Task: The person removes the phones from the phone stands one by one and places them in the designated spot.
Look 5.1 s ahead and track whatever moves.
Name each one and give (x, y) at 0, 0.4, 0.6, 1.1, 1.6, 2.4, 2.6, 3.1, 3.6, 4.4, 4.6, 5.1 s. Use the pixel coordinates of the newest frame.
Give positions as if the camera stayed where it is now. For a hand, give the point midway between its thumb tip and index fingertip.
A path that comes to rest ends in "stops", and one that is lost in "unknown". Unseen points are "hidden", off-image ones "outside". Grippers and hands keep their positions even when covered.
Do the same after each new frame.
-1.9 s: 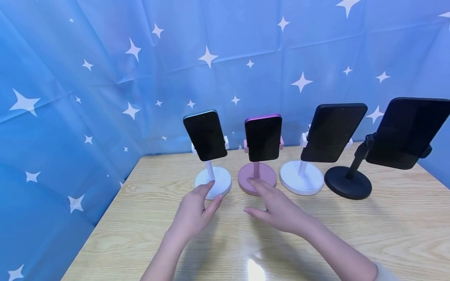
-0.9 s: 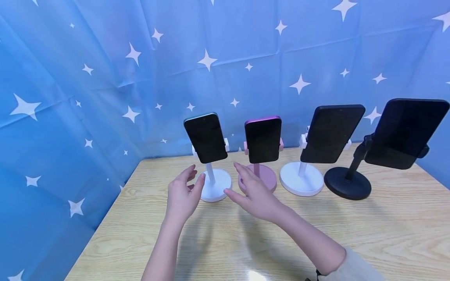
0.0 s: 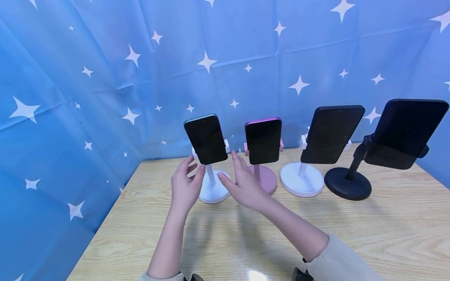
light blue-edged phone: (207, 140) (207, 140) (207, 140) (207, 140) (207, 140) (206, 143) (205, 144) (205, 149) (206, 154) (223, 165) (229, 168) (250, 174)
white phone stand: (210, 172) (210, 172) (210, 172) (210, 172) (210, 172) (211, 173) (211, 173) (210, 176) (214, 185) (226, 199) (231, 203) (246, 210)
left hand: (204, 160) (200, 156) (199, 154) (204, 151) (204, 151) (204, 153) (203, 154) (202, 158) (203, 165) (217, 177) (223, 181) (241, 186)
right hand: (231, 161) (229, 156) (230, 152) (231, 146) (231, 144) (229, 147) (229, 148) (229, 154) (231, 161) (252, 175) (258, 178) (279, 185)

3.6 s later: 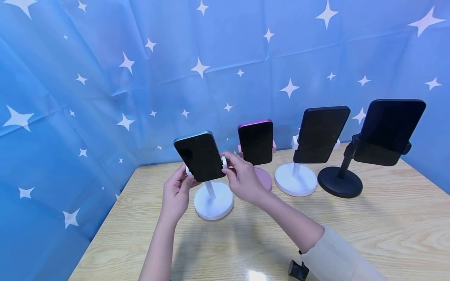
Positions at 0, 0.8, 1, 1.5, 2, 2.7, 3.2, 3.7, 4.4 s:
light blue-edged phone: (201, 157) (218, 167) (224, 169) (244, 174) (265, 179) (290, 184) (291, 190) stops
white phone stand: (210, 187) (222, 200) (226, 204) (241, 209) (256, 214) (270, 217) stops
left hand: (199, 167) (213, 178) (219, 182) (236, 187) (254, 191) (273, 197) (276, 201) (275, 205) (285, 193)
right hand: (226, 163) (246, 175) (252, 178) (272, 184) (294, 190) (316, 198) (318, 202) (316, 202) unknown

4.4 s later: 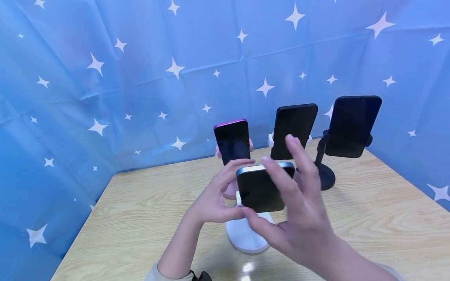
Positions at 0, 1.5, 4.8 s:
light blue-edged phone: (264, 187) (259, 181) (323, 202)
left hand: (260, 190) (258, 200) (262, 191)

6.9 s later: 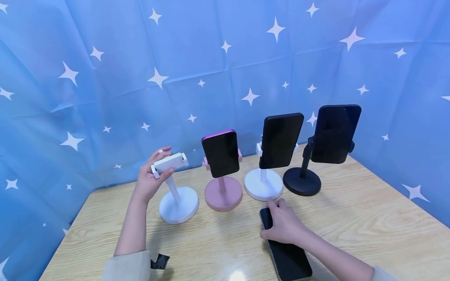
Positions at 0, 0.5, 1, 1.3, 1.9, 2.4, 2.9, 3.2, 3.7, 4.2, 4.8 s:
left hand: (178, 162) (171, 163) (170, 163) (169, 163) (169, 163) (168, 163) (166, 165) (165, 165) (176, 180) (211, 186) (215, 160)
right hand: (271, 221) (272, 224) (273, 226) (273, 227) (273, 227) (272, 227) (271, 229) (270, 229) (272, 227) (258, 201) (244, 157)

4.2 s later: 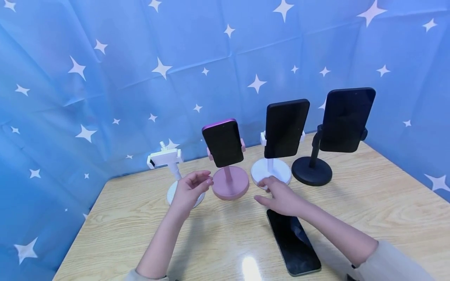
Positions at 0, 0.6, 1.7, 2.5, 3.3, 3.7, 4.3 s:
purple-edged phone: (224, 143) (224, 143) (223, 146) (224, 158) (233, 187) stops
pink phone stand: (228, 173) (228, 173) (228, 174) (229, 189) (237, 216) stops
left hand: (215, 177) (218, 152) (218, 152) (216, 166) (226, 195) stops
right hand: (262, 192) (247, 148) (244, 148) (248, 162) (259, 190) stops

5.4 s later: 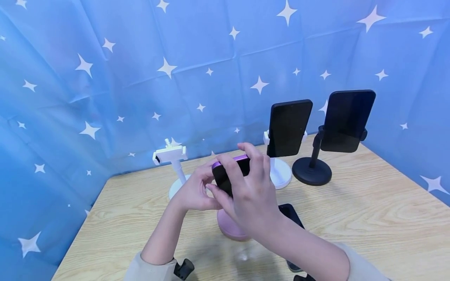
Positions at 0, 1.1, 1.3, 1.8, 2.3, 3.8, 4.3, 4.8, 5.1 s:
purple-edged phone: (236, 180) (233, 179) (233, 179) (232, 179) (231, 178) (239, 191) (240, 194) (282, 207) (305, 214)
pink phone stand: (237, 214) (235, 212) (235, 212) (234, 212) (234, 212) (235, 210) (236, 211) (237, 208) (231, 202)
right hand: (219, 173) (224, 171) (224, 171) (223, 172) (223, 170) (227, 180) (228, 183) unknown

